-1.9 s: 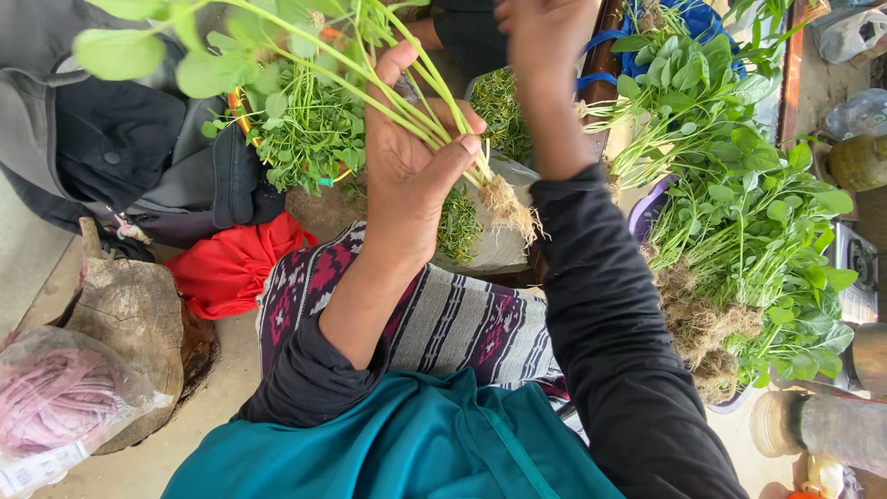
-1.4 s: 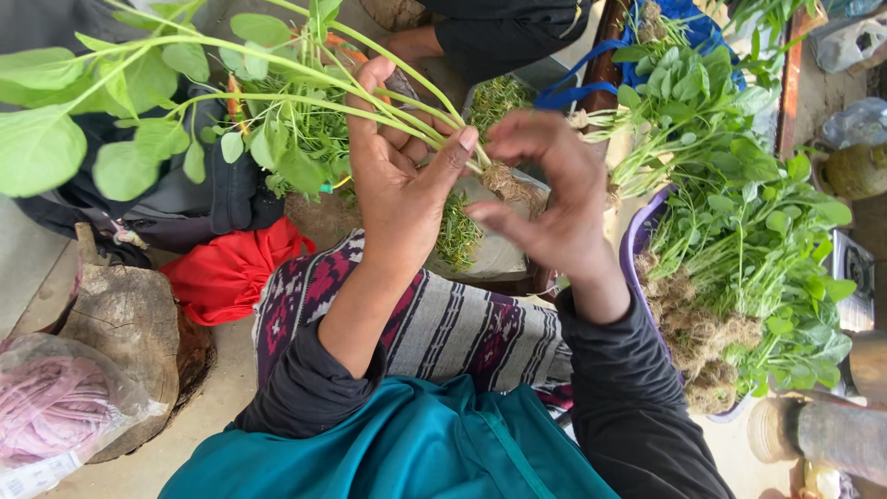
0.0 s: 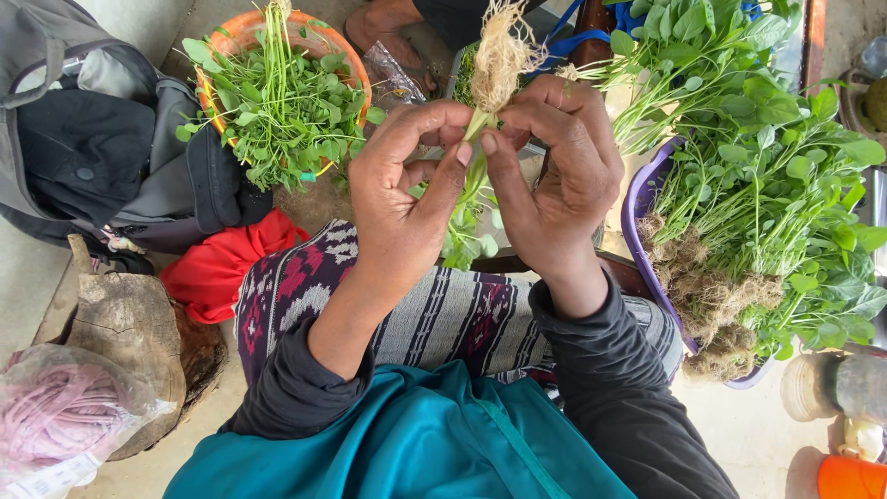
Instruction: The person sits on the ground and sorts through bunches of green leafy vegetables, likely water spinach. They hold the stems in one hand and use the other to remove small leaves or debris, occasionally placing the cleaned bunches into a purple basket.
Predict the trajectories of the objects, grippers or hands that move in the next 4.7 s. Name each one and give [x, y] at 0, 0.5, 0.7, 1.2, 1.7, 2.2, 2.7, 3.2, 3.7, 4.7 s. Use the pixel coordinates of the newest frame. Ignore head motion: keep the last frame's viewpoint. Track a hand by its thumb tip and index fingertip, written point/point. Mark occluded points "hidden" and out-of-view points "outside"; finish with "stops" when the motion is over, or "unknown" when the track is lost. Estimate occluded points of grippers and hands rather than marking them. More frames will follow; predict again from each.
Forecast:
bunch of leafy greens with root ball: [481, 128] [486, 125] [483, 126] [429, 139] [425, 141] [424, 158] [437, 162] [440, 151] [481, 175] [733, 211]
left hand: [470, 148]/[468, 112] [473, 145]/[477, 111] [472, 149]/[473, 118] [462, 135]/[429, 93] [441, 125]/[417, 128] [388, 118]/[401, 101] [411, 125]/[419, 105] [444, 130]/[440, 120] [475, 125]/[474, 106] [835, 67]/[795, 46]
right hand: [490, 136]/[510, 119] [504, 121]/[527, 106] [507, 118]/[529, 99] [457, 149]/[473, 105] [442, 142]/[447, 119] [396, 60]/[400, 44] [446, 144]/[468, 93] [451, 141]/[475, 105] [510, 134]/[534, 106] [693, 252]/[733, 245]

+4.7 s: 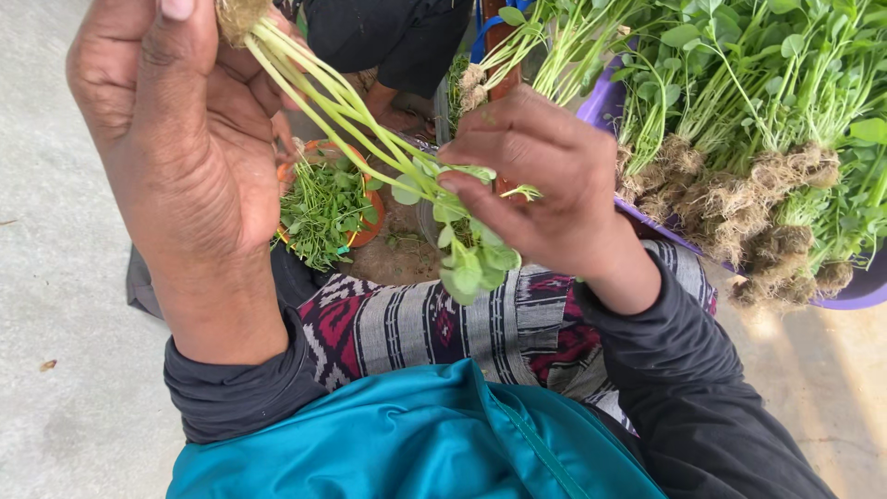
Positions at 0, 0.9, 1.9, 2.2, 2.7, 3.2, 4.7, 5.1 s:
bunch of leafy greens with root ball: [371, 139] [406, 134] [385, 133] [369, 145] [363, 158] [384, 184] [387, 175] [409, 187]
left hand: [175, 74]/[213, 57] [235, 83]/[263, 61] [207, 65]/[237, 43] [251, 92]/[270, 62] [263, 112]/[272, 83] [338, 164]/[336, 137] [395, 181]/[370, 161] [418, 186]/[380, 182]
right hand: [453, 173]/[458, 151] [476, 162]/[469, 150] [480, 143]/[476, 146] [472, 156]/[467, 156] [490, 138]/[484, 133] [437, 205]/[428, 189] [405, 188]/[410, 165] [416, 195]/[423, 173]

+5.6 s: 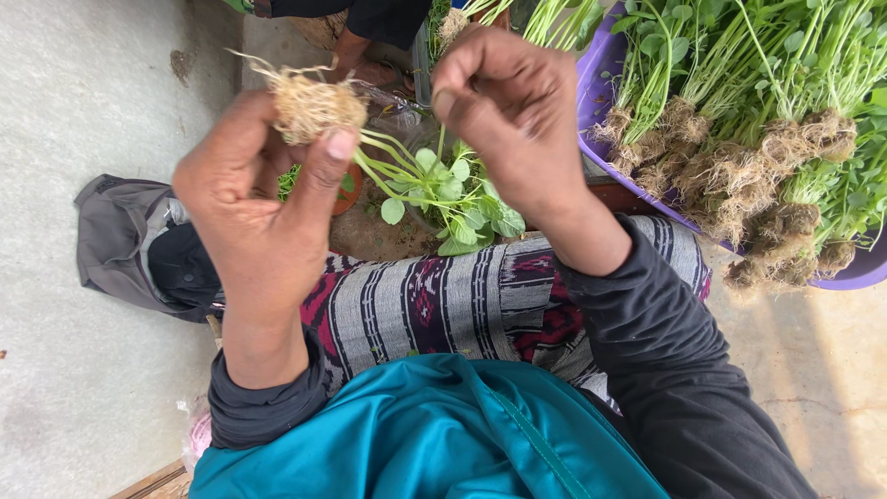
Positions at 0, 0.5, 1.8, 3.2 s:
bunch of leafy greens with root ball: [388, 152] [210, 149] outside [213, 157]
left hand: [348, 134]/[329, 103] [8, 170]/[13, 146] outside [250, 187]/[260, 156]
right hand: [448, 97]/[451, 108] outside/[543, 1] [220, 169]/[224, 173] [412, 190]/[373, 209]

